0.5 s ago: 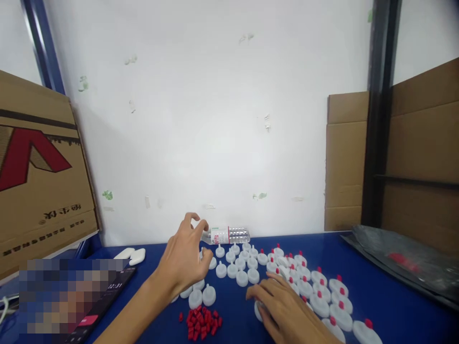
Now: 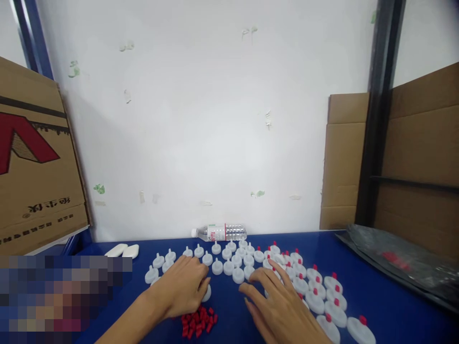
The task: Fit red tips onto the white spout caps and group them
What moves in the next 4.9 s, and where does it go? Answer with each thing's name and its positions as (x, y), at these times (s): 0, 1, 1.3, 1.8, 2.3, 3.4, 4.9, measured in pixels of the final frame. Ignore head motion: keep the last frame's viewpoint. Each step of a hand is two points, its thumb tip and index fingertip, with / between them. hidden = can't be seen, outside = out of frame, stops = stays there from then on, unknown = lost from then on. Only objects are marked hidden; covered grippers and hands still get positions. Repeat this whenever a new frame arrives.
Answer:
white spout cap: (206, 292) (251, 296) (251, 298) (249, 293) (249, 296) (250, 316) hidden
white spout cap: hidden hidden hidden hidden hidden (190, 298) (249, 306)
small red tip: hidden hidden (211, 311) (232, 289) (235, 291) (247, 294) hidden
left hand: (208, 277)/(199, 291) (219, 324)/(219, 315) (222, 321)/(224, 321) (234, 293)/(241, 285) (239, 292)/(243, 286) (205, 256)/(195, 278) (218, 312)/(217, 313)
right hand: (254, 295)/(241, 289) (256, 299)/(249, 291) (255, 301)/(247, 291) (252, 298)/(244, 281) (253, 303)/(241, 278) (245, 320)/(242, 318) (252, 311)/(240, 287)

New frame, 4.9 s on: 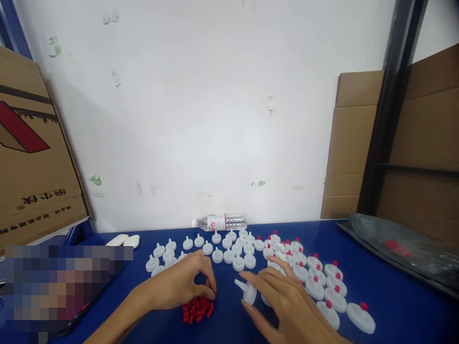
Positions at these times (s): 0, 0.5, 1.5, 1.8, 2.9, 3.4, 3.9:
white spout cap: (248, 291) (248, 292) (250, 295) (250, 300) (252, 297) (249, 306) (254, 295)
white spout cap: hidden hidden (194, 268) (194, 268) hidden (195, 271) (220, 263)
small red tip: hidden hidden (238, 286) (238, 292) (240, 293) (237, 306) (243, 292)
left hand: (217, 300)/(216, 300) (220, 270)/(226, 273) (236, 279)/(237, 302) (235, 285)/(233, 313) (216, 264)/(218, 270) (196, 259)/(193, 267) (216, 260)/(220, 262)
right hand: (252, 298)/(239, 276) (254, 297)/(239, 275) (253, 301)/(240, 275) (252, 305)/(240, 280) (258, 297)/(242, 294) (256, 309)/(237, 307) (254, 297)/(246, 297)

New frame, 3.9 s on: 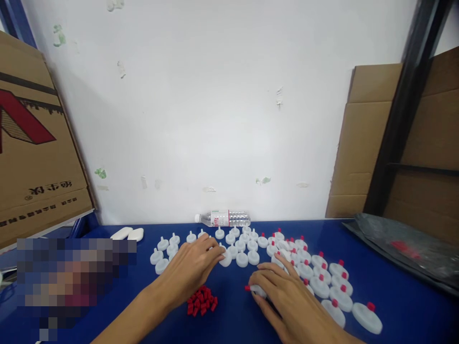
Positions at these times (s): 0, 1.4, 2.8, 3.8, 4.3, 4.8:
white spout cap: (258, 290) (266, 277) hidden hidden hidden hidden
white spout cap: (224, 258) (245, 276) (251, 293) (253, 294) (255, 294) (247, 296)
small red tip: (247, 288) (266, 268) hidden hidden hidden hidden
small red tip: hidden hidden (221, 275) (243, 288) hidden hidden
left hand: (220, 255)/(224, 257) (238, 276)/(243, 280) (227, 282)/(233, 286) (242, 288)/(249, 286) (237, 287)/(240, 301) (239, 289)/(234, 304)
right hand: (258, 293)/(250, 292) (254, 289)/(250, 255) (252, 304)/(245, 285) (258, 302)/(251, 297) (260, 303)/(253, 297) (252, 305)/(244, 293)

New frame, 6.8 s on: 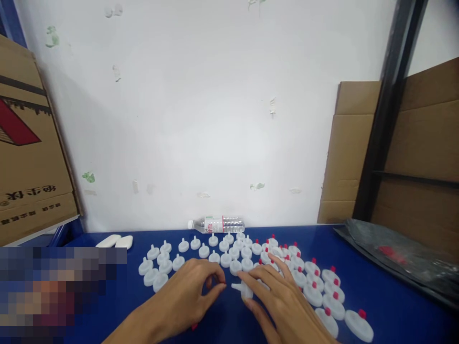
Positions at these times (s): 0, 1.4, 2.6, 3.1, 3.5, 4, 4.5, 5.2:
white spout cap: (245, 289) (248, 299) (260, 288) hidden hidden hidden hidden hidden
white spout cap: (179, 263) (179, 263) (226, 281) (247, 301) (247, 304) (248, 297) (247, 298) (249, 307)
small red tip: (222, 284) (234, 293) hidden hidden hidden hidden hidden hidden
small red tip: hidden hidden hidden hidden hidden (230, 286) (234, 294) (237, 312)
left hand: (221, 289)/(224, 293) (233, 288)/(228, 315) (220, 267)/(218, 278) (207, 310)/(208, 303) (212, 298)/(215, 301) (229, 290)/(242, 285) (238, 295)/(238, 296) (227, 289)/(216, 291)
right hand: (251, 294)/(235, 276) (251, 303)/(237, 283) (244, 309)/(240, 269) (246, 307)/(237, 293) (247, 308)/(236, 294) (248, 307)/(242, 294) (252, 306)/(242, 284) (253, 310)/(240, 308)

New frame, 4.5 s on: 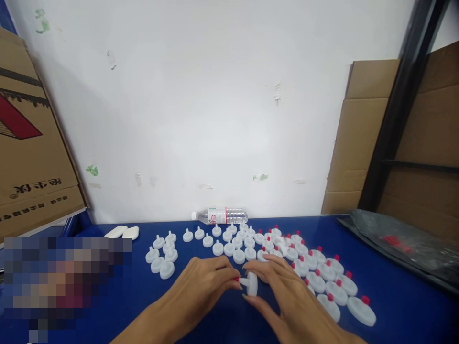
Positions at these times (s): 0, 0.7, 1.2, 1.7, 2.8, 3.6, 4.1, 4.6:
white spout cap: (251, 284) (252, 292) (260, 293) (265, 284) hidden hidden hidden hidden
white spout cap: (167, 269) (167, 269) (171, 267) (174, 266) (261, 306) (267, 308) (271, 310) hidden
small red tip: (237, 280) (240, 296) (261, 282) hidden hidden hidden hidden hidden
left hand: (242, 281)/(242, 282) (230, 275)/(220, 276) (177, 257)/(173, 260) (178, 251)/(174, 260) (208, 275)/(210, 278) (255, 285)/(258, 288) (268, 309)/(275, 312) (268, 309)/(272, 313)
right hand: (255, 290)/(246, 271) (256, 294)/(243, 293) (264, 283)/(256, 289) (264, 281)/(252, 281) (251, 300)/(243, 288) (262, 268)/(255, 269) (263, 275)/(254, 261) (267, 284)/(252, 265)

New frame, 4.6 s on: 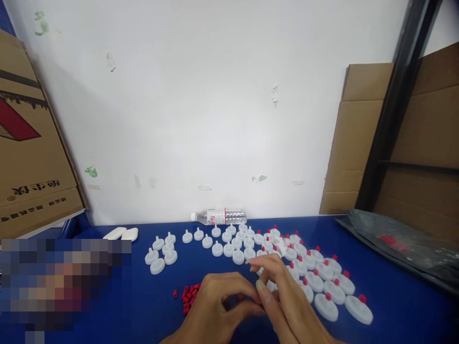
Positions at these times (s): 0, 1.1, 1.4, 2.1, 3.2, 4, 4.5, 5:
white spout cap: hidden hidden (274, 295) (250, 296) hidden hidden hidden hidden
white spout cap: (171, 256) (171, 256) (171, 256) hidden (208, 246) (247, 283) stops
right hand: (265, 284)/(251, 266) outside/(228, 339) (247, 340)/(230, 322) (249, 302)/(234, 275) (251, 280)/(242, 257) (249, 294)/(244, 278) stops

